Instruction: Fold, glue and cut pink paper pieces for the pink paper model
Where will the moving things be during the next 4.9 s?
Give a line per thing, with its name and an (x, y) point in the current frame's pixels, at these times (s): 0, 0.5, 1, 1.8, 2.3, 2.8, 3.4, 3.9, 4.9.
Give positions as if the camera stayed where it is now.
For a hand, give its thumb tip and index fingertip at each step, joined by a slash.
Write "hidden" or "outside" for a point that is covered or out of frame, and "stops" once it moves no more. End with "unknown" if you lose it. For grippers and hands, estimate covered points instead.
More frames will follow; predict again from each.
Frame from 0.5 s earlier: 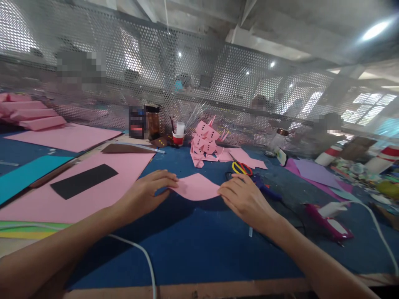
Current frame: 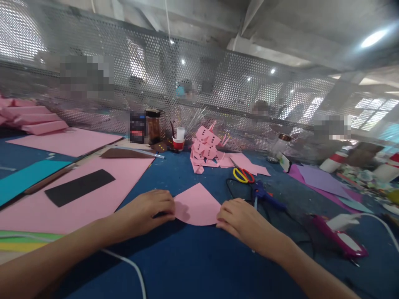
left hand: (174, 216)/(175, 217) (175, 219)/(174, 223) (173, 221)/(173, 224) (177, 217)/(171, 223) (173, 220)/(167, 225) (168, 226)/(164, 229) (168, 227)/(166, 230) (169, 226)/(166, 229) (174, 225)/(170, 229)
right hand: (219, 226)/(222, 223) (219, 225)/(217, 226) (218, 226)/(218, 228) (216, 223)/(220, 224) (215, 226)/(220, 225) (214, 235)/(212, 231) (209, 232)/(212, 232) stops

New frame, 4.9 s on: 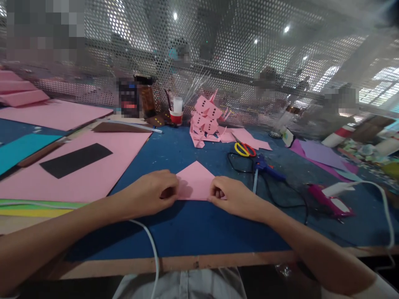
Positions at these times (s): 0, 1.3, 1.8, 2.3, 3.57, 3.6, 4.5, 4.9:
left hand: (175, 194)/(172, 197) (187, 195)/(180, 198) (189, 194)/(181, 197) (190, 195)/(181, 198) (189, 194)/(180, 198) (189, 194)/(180, 198) (204, 195)/(197, 199) (204, 196)/(196, 199)
right hand: (212, 198)/(213, 198) (199, 198)/(203, 198) (206, 199)/(207, 200) (217, 199)/(220, 200) (228, 200)/(231, 200) (227, 200)/(230, 200) (216, 196)/(220, 198) (213, 197)/(220, 198)

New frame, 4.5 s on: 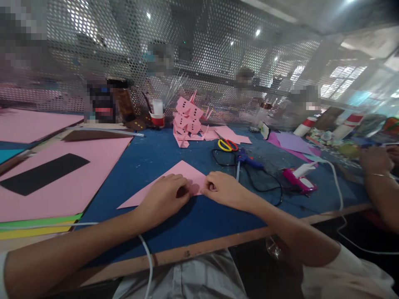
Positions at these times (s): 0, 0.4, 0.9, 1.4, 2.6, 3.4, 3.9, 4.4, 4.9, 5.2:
pink paper triangle: (183, 175) (182, 175) (182, 174) (183, 175) (183, 175) (180, 182) stops
left hand: (191, 191)/(184, 195) (191, 191)/(184, 195) (189, 195)/(198, 196) (190, 196)/(198, 196) (190, 195)/(197, 197) (160, 197)/(157, 199) (157, 197)/(156, 198) (156, 196)/(155, 199) (155, 196)/(156, 199) (150, 198)/(152, 200)
right hand: (203, 191)/(207, 191) (200, 192)/(207, 191) (205, 191)/(208, 191) (218, 189)/(218, 190) (221, 184)/(217, 183) (202, 192)/(199, 193) (200, 192)/(199, 193) (192, 194)/(193, 194) (189, 194)/(188, 195) (191, 195)/(188, 196)

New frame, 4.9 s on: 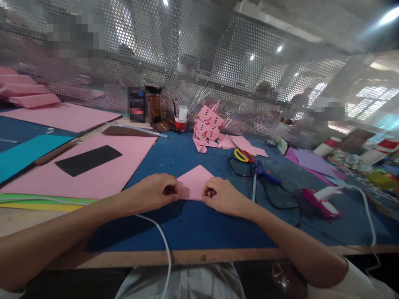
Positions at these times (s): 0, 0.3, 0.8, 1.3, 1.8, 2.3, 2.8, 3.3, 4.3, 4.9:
left hand: (176, 195)/(176, 198) (171, 196)/(172, 198) (162, 195)/(163, 199) (159, 195)/(161, 199) (159, 195)/(162, 198) (184, 194)/(175, 197) (191, 194)/(184, 196) (191, 196)/(189, 196) (175, 195)/(174, 196) (167, 194)/(163, 196)

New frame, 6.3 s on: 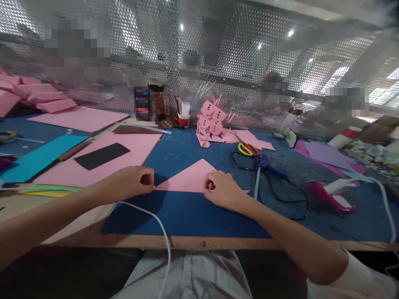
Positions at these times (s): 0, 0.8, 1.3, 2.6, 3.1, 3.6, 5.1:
left hand: (153, 186)/(148, 188) (156, 179)/(151, 180) (163, 183)/(162, 183) (187, 188)/(190, 189) (188, 187)/(190, 189) (192, 189)/(191, 191) (182, 186)/(183, 190)
right hand: (207, 191)/(207, 190) (207, 191)/(207, 191) (207, 191)/(207, 190) (226, 192)/(220, 191) (246, 189)/(234, 187) (229, 194)/(226, 194) (222, 190)/(220, 192)

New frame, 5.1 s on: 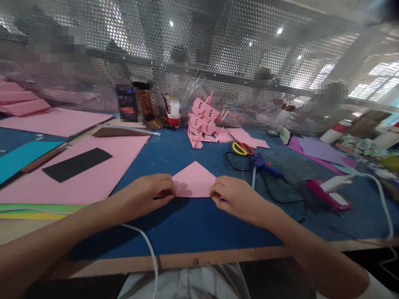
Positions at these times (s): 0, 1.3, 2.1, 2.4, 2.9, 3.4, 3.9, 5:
left hand: (172, 195)/(174, 198) (163, 192)/(160, 195) (161, 192)/(156, 194) (158, 193)/(154, 193) (158, 193)/(154, 193) (157, 193)/(158, 193) (170, 197)/(172, 195) (184, 191)/(180, 191)
right hand: (217, 196)/(215, 198) (229, 192)/(231, 193) stops

